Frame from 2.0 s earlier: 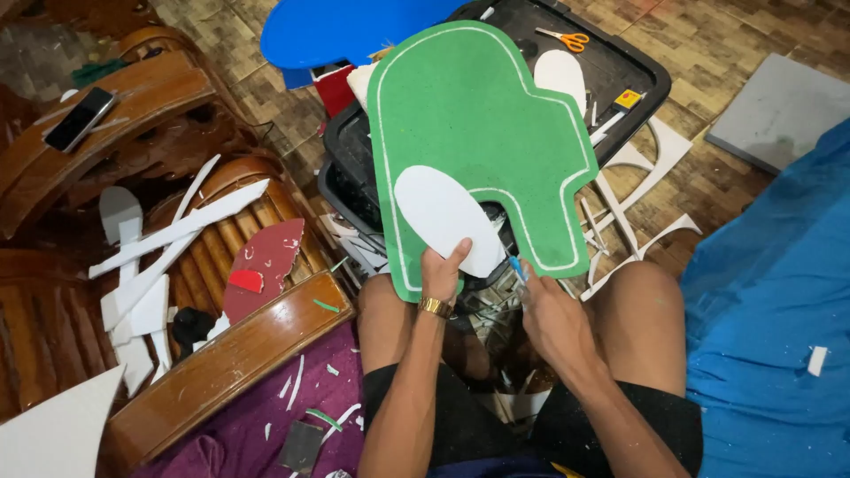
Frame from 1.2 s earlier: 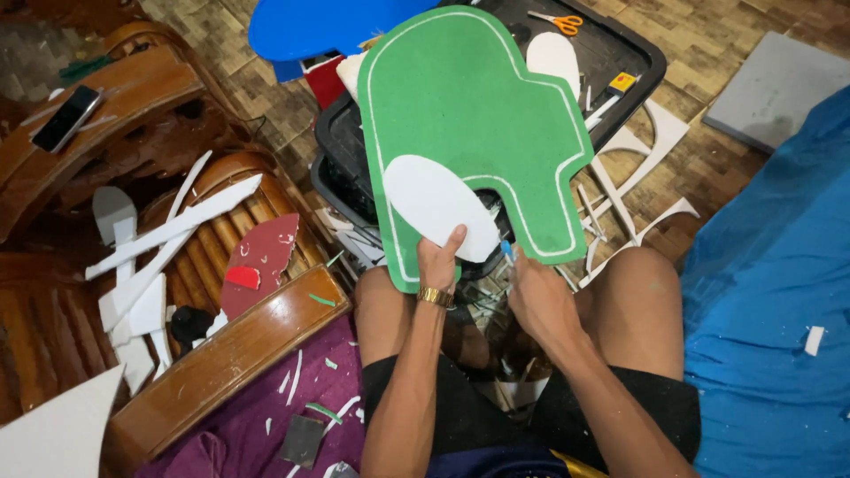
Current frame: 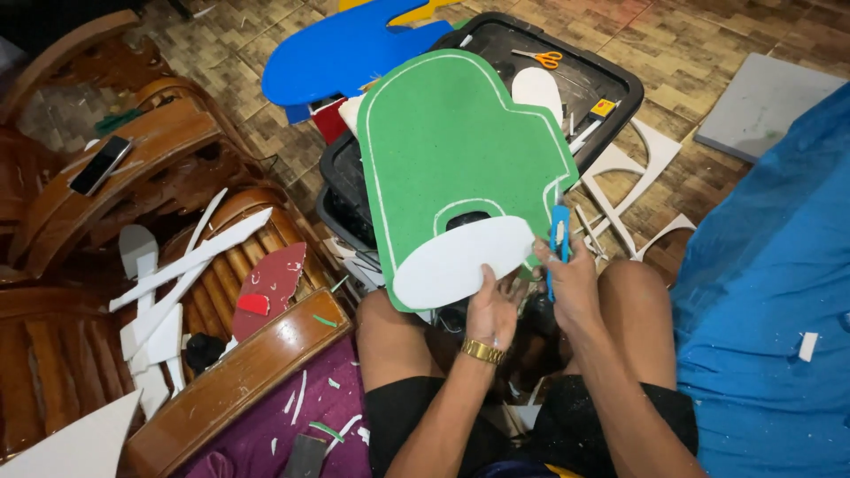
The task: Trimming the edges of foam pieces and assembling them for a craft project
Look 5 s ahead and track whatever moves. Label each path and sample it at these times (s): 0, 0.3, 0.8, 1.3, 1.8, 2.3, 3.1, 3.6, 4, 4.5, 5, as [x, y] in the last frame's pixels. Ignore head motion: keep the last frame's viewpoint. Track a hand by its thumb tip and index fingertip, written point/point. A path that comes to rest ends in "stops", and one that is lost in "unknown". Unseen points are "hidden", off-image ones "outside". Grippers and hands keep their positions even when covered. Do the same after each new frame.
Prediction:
white foam oval: [464, 262] [510, 249] [487, 276] [447, 254] [446, 248] [449, 241] stops
blue utility knife: [559, 239] [589, 207] [547, 203] [513, 210] [493, 174] [508, 185] [483, 181] [472, 181] stops
left hand: [481, 263]/[500, 254] [529, 307]/[532, 293] [501, 245]/[494, 227] [452, 219]/[443, 213] [448, 212]/[442, 210] stops
right hand: [536, 243]/[551, 237] [567, 223]/[585, 217] [537, 224]/[544, 209] [515, 224]/[514, 204] [508, 190]/[500, 173] [502, 207]/[507, 200] [497, 193]/[489, 178] [488, 190]/[481, 182] [488, 186]/[477, 178] [490, 186]/[480, 178] [494, 186]/[485, 181]

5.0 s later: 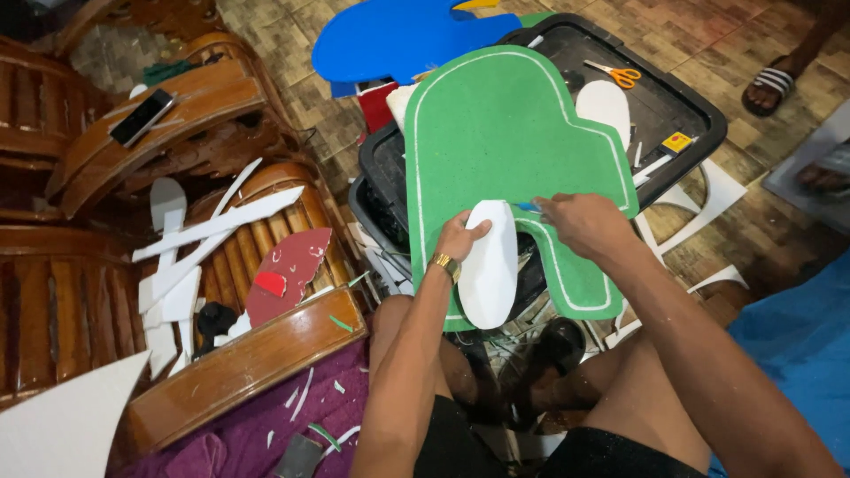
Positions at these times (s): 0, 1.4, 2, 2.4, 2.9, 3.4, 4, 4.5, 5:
white foam oval: [489, 264] [568, 303] [570, 286] [553, 300] [547, 296] [530, 269] [483, 262] [498, 284] [521, 278]
blue utility knife: [529, 207] [655, 255] [652, 285] [636, 285] [641, 281] [620, 288] [587, 297] [574, 299] [578, 295]
left hand: [490, 225]/[482, 218] [512, 337]/[504, 336] [485, 341]/[487, 334] [508, 318]/[499, 298] [494, 302]/[489, 291] [508, 304]/[500, 286] [488, 278]/[487, 267] [502, 300]/[496, 294] [522, 312]/[512, 290]
right hand: [551, 216]/[541, 208] [625, 258]/[632, 270] [635, 288]/[640, 277] [619, 293]/[620, 280] [624, 290]/[627, 283] [600, 297]/[605, 278] [566, 313]/[567, 294] [559, 316]/[555, 305] [557, 312]/[558, 303]

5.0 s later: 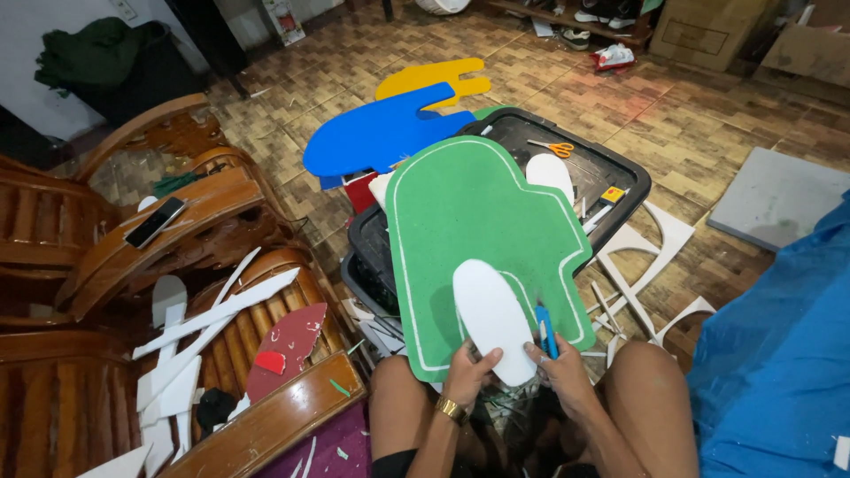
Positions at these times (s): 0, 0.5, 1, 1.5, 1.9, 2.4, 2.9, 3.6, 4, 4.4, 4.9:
white foam oval: [494, 321] [490, 319] [493, 324] [508, 336] [501, 332] [497, 331] [523, 311] [387, 271] [381, 276] [363, 287] [344, 284]
blue utility knife: [546, 331] [546, 331] [553, 333] [557, 333] [566, 329] [546, 335] [568, 333] [598, 317] [591, 315] [593, 323] [629, 307]
green foam character cutout: [479, 235] [479, 235] [479, 235] [479, 235] [479, 235] [479, 235] [479, 235] [477, 240] [479, 240] [473, 238] [458, 209]
left hand: [498, 353]/[489, 335] [494, 354]/[490, 341] [494, 358]/[489, 344] [506, 373]/[501, 358] [503, 368]/[497, 353] [500, 363]/[496, 355] [507, 370]/[504, 362] [376, 318]/[369, 318] [378, 318]/[374, 324] [373, 330]/[366, 336] [353, 341]/[346, 340]
right hand: [529, 348]/[531, 341] [533, 347]/[529, 339] [539, 348]/[534, 336] [544, 347]/[545, 341] [552, 340]/[547, 337] [528, 347]/[529, 340] [547, 342]/[549, 331] [578, 320]/[581, 331] [576, 323]/[580, 330] [574, 326]/[579, 318] [601, 310]/[608, 297]

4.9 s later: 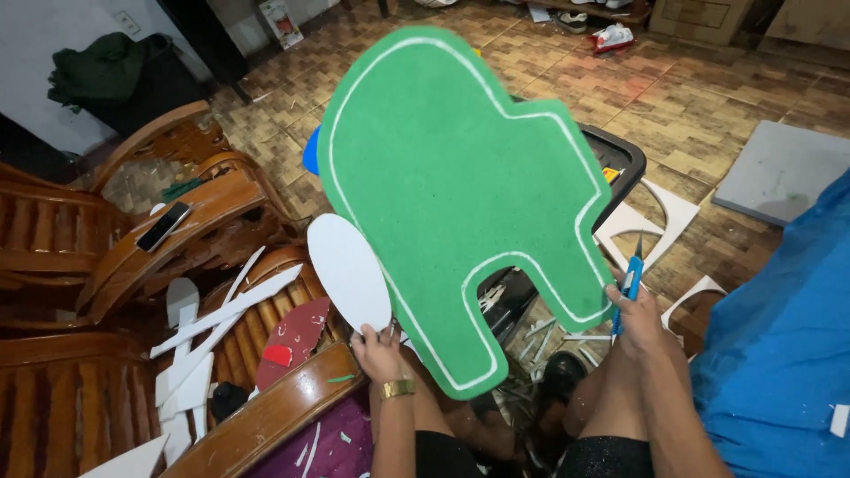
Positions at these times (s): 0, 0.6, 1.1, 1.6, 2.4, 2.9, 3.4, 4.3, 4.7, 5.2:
white foam oval: [349, 272] [368, 277] [388, 286] [388, 287] [394, 271] [431, 261] [445, 250] [488, 292] [487, 300] [478, 295]
blue utility knife: [631, 281] [621, 275] [628, 269] [624, 270] [664, 263] outside [600, 230] [560, 283] [563, 301] [549, 302]
green foam character cutout: [454, 193] [462, 230] [470, 248] [470, 259] [462, 260] stops
left hand: [360, 326]/[354, 326] [370, 326]/[366, 328] [389, 338]/[386, 335] [388, 339]/[387, 336] [384, 322]/[381, 320] [394, 301]/[393, 293] [398, 274]/[398, 270] [437, 289]/[432, 276] [432, 295]/[436, 288] [448, 303]/[449, 304]
right hand: [602, 285]/[609, 272] [595, 279]/[601, 269] [614, 288]/[608, 281] [613, 286]/[606, 286] [656, 281]/[650, 284] outside [578, 236]/[582, 241] [546, 294]/[541, 289] [544, 308]/[540, 307] [533, 314]/[530, 309]

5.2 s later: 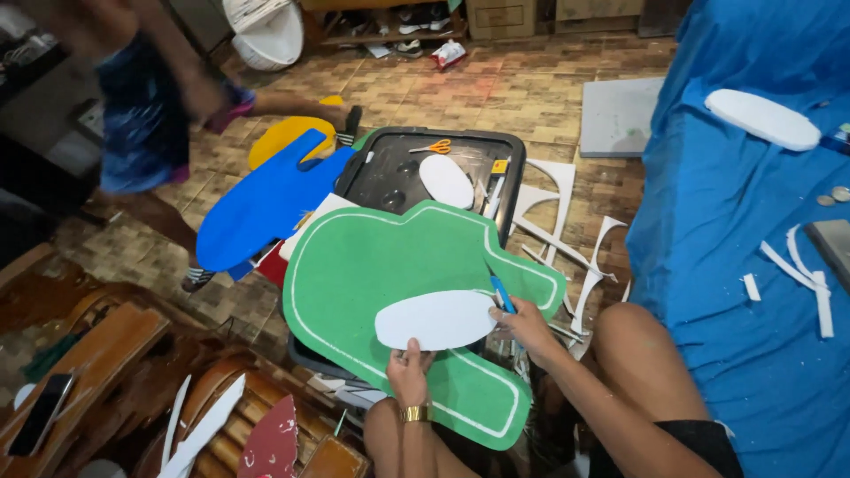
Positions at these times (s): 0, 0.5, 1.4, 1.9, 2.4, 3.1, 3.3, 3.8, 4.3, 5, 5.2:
white foam oval: [437, 320] [438, 319] [438, 320] [439, 320] [439, 308] [444, 303] [470, 275] [502, 264] [495, 271] [476, 294] [470, 301]
blue utility knife: [502, 295] [505, 295] [502, 294] [508, 156] [500, 287] [508, 283] [535, 283] [563, 285] [557, 286] [540, 301] [535, 302]
left hand: [412, 341]/[413, 342] [414, 341]/[414, 340] [414, 340]/[412, 334] [413, 338]/[411, 332] [407, 318]/[406, 316] [401, 316]/[399, 312] [384, 338]/[365, 335] [366, 370]/[333, 380] [360, 369]/[331, 380] [386, 359]/[354, 351] [376, 352]/[339, 356]
right hand: [494, 312]/[488, 309] [496, 314]/[491, 313] [494, 311]/[490, 314] [498, 182]/[492, 161] [492, 302]/[489, 290] [494, 301]/[494, 287] [516, 287]/[518, 276] [550, 287]/[546, 274] [545, 292]/[539, 280] [525, 309]/[523, 295] [521, 315]/[517, 302]

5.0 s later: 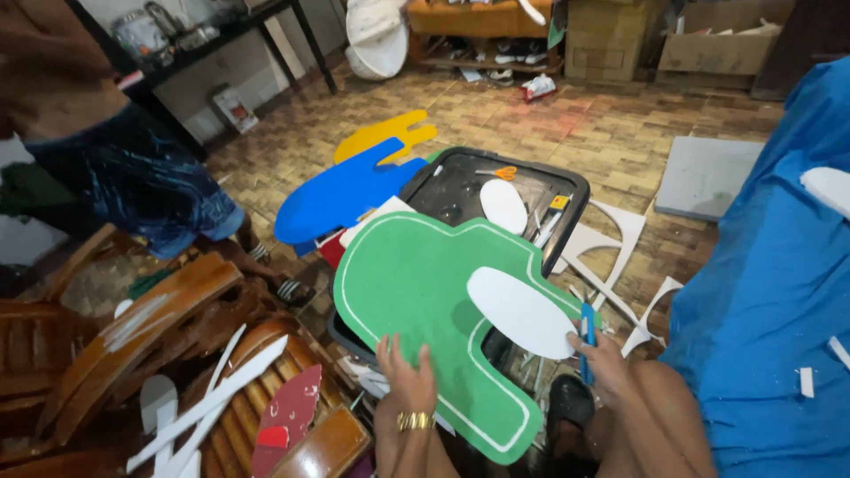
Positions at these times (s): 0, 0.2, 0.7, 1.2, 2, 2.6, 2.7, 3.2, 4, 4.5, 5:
white foam oval: [523, 312] [516, 317] [564, 275] [662, 247] [491, 269] [466, 291] [467, 289] [438, 281] [427, 191] [398, 218] [422, 174]
blue utility knife: [587, 335] [582, 334] [621, 321] [684, 314] [548, 258] [522, 269] [523, 272] [624, 286] [666, 352] [678, 352] [656, 347]
green foam character cutout: [448, 303] [448, 303] [455, 303] [473, 326] [501, 368] [501, 371] [500, 369] [486, 354] [513, 275] [557, 237] [518, 260]
left hand: [426, 349]/[399, 335] [416, 341]/[383, 337] [391, 346]/[394, 351] [364, 327]/[372, 326] [404, 340]/[387, 330] [429, 296]/[409, 291] [428, 293]/[409, 285] [401, 292]/[385, 285] [385, 225]/[368, 204] [367, 263]/[372, 259] [367, 202]/[361, 199]
right hand: [570, 338]/[571, 324] [564, 342]/[563, 330] [606, 318]/[606, 306] [671, 305]/[669, 296] [535, 269]/[540, 265] [514, 285]/[519, 278] [515, 288]/[517, 282] [605, 294]/[611, 286] [635, 366]/[625, 352] [644, 351]/[639, 340] [626, 357]/[618, 337]

